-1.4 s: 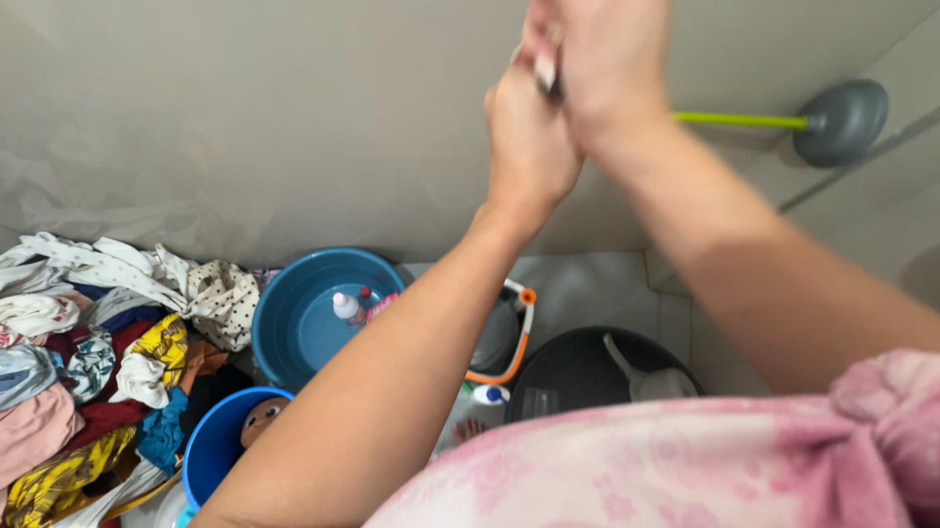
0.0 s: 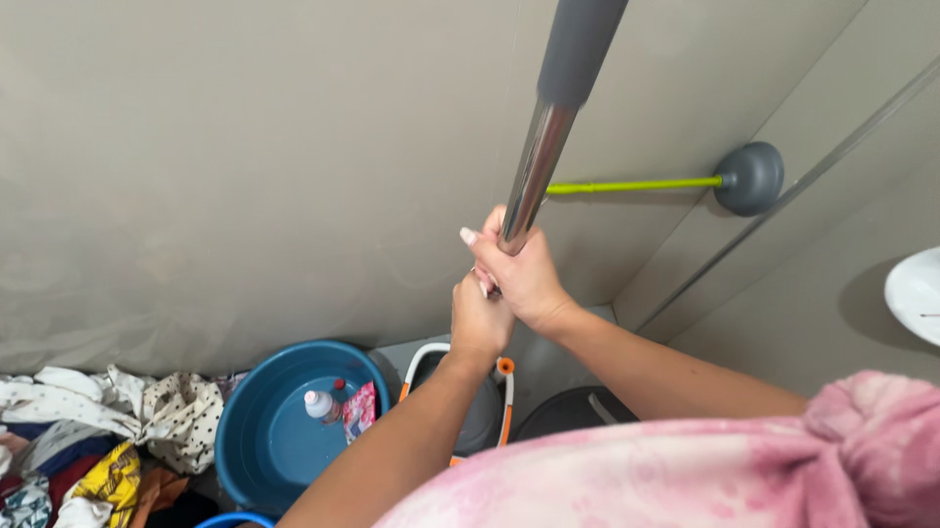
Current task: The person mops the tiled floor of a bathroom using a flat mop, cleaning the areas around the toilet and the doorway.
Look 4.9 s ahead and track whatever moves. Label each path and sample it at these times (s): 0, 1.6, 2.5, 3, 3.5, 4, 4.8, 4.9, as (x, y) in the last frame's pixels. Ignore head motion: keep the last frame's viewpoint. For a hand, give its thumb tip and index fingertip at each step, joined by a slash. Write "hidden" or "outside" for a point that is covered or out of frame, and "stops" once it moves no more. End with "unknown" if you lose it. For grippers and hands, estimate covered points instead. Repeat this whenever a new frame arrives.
flat mop with metal pole and gray head: (499, 271) (550, 146) (519, 252) (507, 293) (486, 253) (382, 288) outside hidden
left hand: (514, 277)/(507, 275) (566, 131)/(564, 128) (573, 125)/(567, 119) (515, 301)/(507, 295) (510, 268)/(479, 267) (345, 238)/(327, 211) outside outside

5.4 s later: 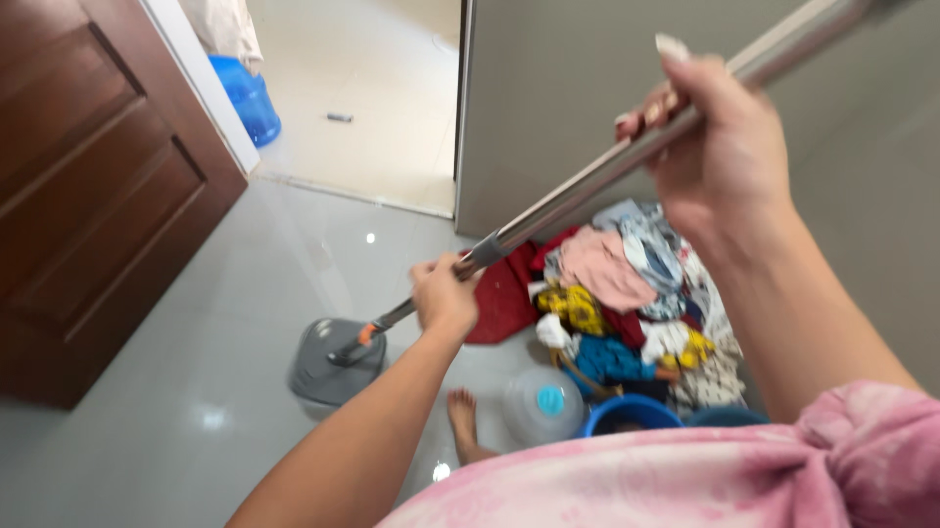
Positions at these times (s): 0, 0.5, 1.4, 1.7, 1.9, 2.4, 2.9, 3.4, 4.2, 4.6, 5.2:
flat mop with metal pole and gray head: (492, 249) (411, 109) (327, 42) (333, 62) (351, 73) (427, 106) (493, 131) (451, 163) (327, 82) (402, 148) (396, 187)
left hand: (477, 271)/(460, 265) (408, 158)/(398, 149) (359, 78)/(349, 74) (361, 105)/(350, 95) (379, 116)/(369, 108) (455, 152)/(447, 138) (517, 188)/(510, 171) (463, 209)/(460, 197) (369, 139)/(366, 135) (441, 211)/(440, 196) (428, 235)/(431, 219)
right hand: (683, 53)/(694, 97) outside outside (334, 4)/(340, 15) (358, 17)/(364, 27) (442, 58)/(445, 70) (663, 37)/(674, 59) (594, 134)/(625, 130) outside (372, 109)/(385, 102) (360, 182)/(378, 172)

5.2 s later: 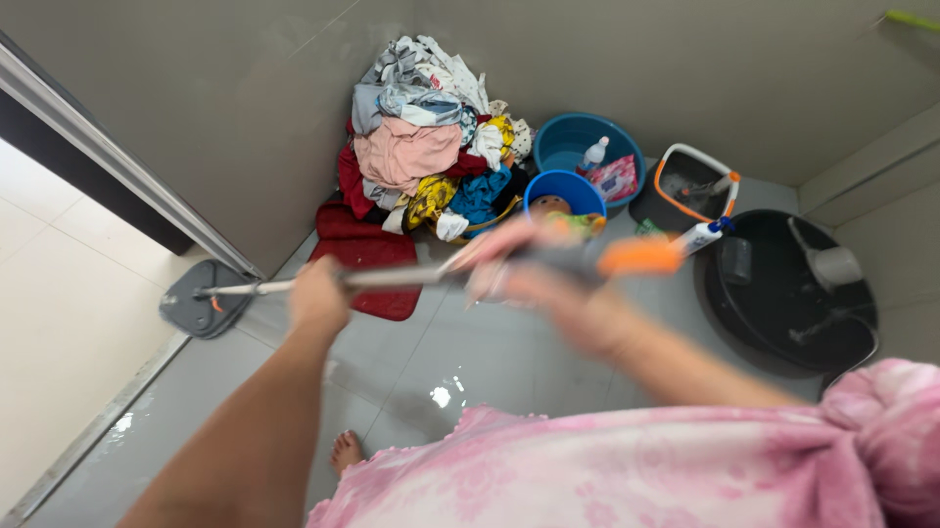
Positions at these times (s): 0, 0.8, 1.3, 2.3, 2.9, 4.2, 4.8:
flat mop with metal pole and gray head: (352, 279) (85, 302) (256, 300) outside outside (3, 412) outside
left hand: (358, 285)/(340, 274) (192, 346)/(126, 277) (349, 299)/(349, 294) (97, 386)/(56, 340) (153, 313)/(139, 322) (119, 382)/(98, 374) (60, 457)/outside
right hand: (500, 272)/(491, 248) (147, 317)/(153, 300) (489, 247)/(521, 217) (92, 413)/(48, 366) (203, 345)/(151, 292) (174, 376)/(109, 332) (78, 449)/outside

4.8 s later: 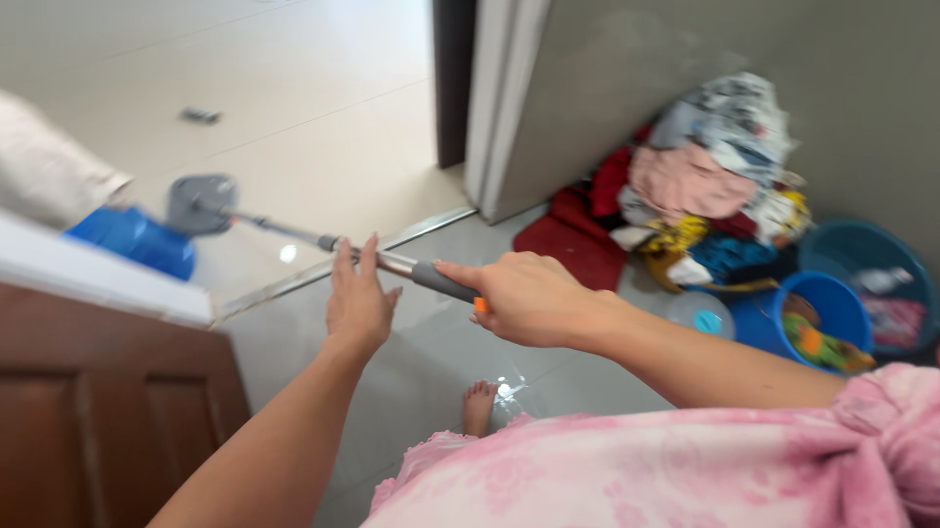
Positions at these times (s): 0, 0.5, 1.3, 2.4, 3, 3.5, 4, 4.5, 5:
flat mop with metal pole and gray head: (341, 246) (554, 225) (386, 147) (364, 98) (509, 179) (455, 170) (419, 172) (604, 233) (417, 168)
left hand: (398, 292)/(369, 237) (574, 248)/(548, 210) (459, 238)/(408, 178) (432, 216)/(370, 158) (554, 244)/(562, 200) (504, 233)/(493, 180) (479, 251)/(484, 199) (694, 267)/(685, 252) (464, 252)/(442, 195)
right hand: (486, 314)/(444, 265) (810, 349)/(794, 273) (484, 210)/(467, 176) (444, 139)/(412, 119) (727, 305)/(671, 234) (590, 253)/(560, 190) (519, 266)/(498, 210) outside/(889, 258) (561, 218)/(515, 180)

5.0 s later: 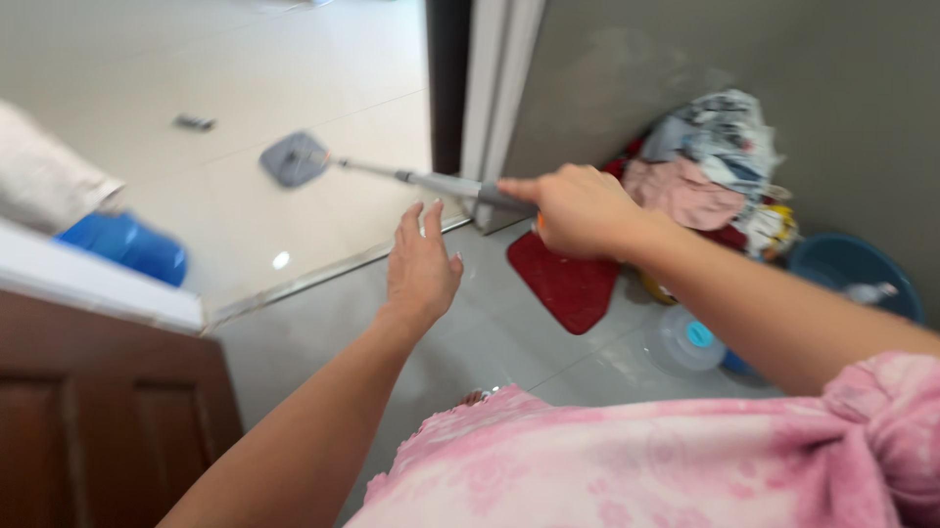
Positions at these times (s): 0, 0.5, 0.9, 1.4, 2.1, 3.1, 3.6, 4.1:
flat mop with metal pole and gray head: (411, 177) (419, 232) (651, 381) (635, 413) (666, 432) (701, 480) (755, 499) outside
left hand: (456, 260)/(436, 204) (462, 297)/(466, 244) (655, 377)/(647, 368) (633, 400)/(623, 381) (642, 415)/(608, 394) (650, 448)/(617, 399) (726, 488)/(700, 435) outside
right hand: (550, 227)/(506, 190) (549, 329)/(505, 268) outside outside/(918, 501) outside outside outside outside

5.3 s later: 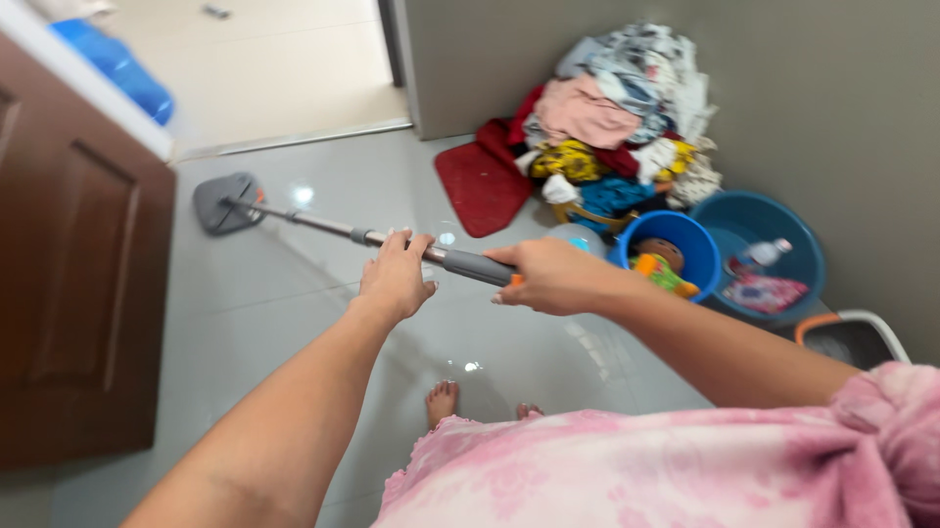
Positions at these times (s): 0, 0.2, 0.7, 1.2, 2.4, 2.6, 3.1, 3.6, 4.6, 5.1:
flat mop with metal pole and gray head: (364, 236) (476, 246) (626, 268) (358, 318) (701, 283) (607, 243) (544, 292) outside outside outside
left hand: (432, 287)/(427, 244) (534, 265)/(525, 252) (722, 259)/(701, 256) (390, 335)/(376, 307) (678, 299)/(669, 264) (630, 289)/(594, 242) (595, 343)/(579, 278) outside/(816, 518) outside outside
right hand: (500, 302)/(485, 266) (709, 294)/(685, 255) outside (496, 367)/(476, 334) outside (729, 302)/(732, 289) (616, 361)/(601, 343) outside (605, 526)/(594, 480) (656, 453)/(677, 435)

